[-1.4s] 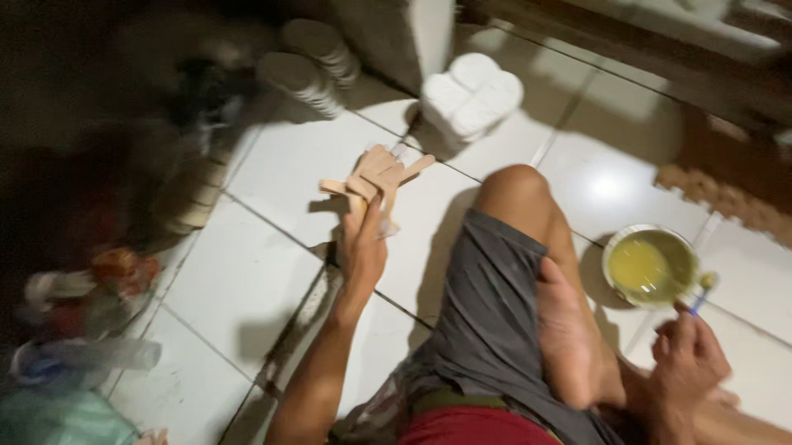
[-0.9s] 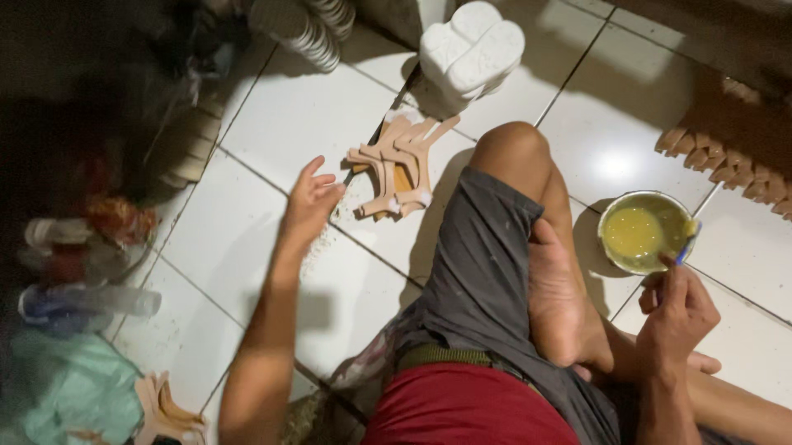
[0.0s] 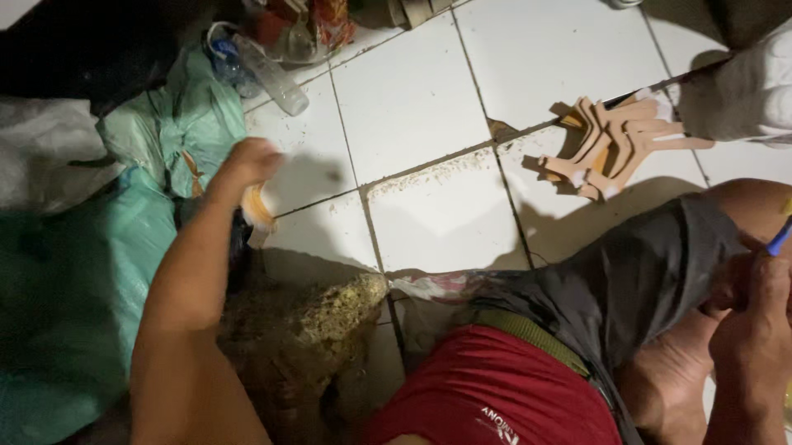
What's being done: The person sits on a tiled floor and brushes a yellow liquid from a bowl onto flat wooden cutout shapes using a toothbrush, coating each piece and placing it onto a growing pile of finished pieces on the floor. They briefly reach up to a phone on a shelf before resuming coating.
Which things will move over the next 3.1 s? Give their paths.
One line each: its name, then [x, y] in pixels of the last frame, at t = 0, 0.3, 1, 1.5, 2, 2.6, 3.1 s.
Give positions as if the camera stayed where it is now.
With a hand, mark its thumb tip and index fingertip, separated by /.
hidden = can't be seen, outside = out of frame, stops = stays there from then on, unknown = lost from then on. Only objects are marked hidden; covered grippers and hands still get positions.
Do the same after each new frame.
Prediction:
bundle of tan and yellow cutout pieces: [254, 208] [248, 196] [300, 161] outside outside outside outside
blue toothbrush: [780, 236] outside outside [745, 411] outside outside hidden
left hand: [297, 158]/[283, 166] [265, 206]/[255, 204] [316, 165]/[309, 153] [627, 206]/[640, 186] outside [776, 307]/[785, 309] [730, 286]/[720, 291]
right hand: [764, 255]/[730, 246] [686, 267]/[663, 265] outside [722, 420]/[714, 413] [780, 428]/outside [756, 327]/outside outside

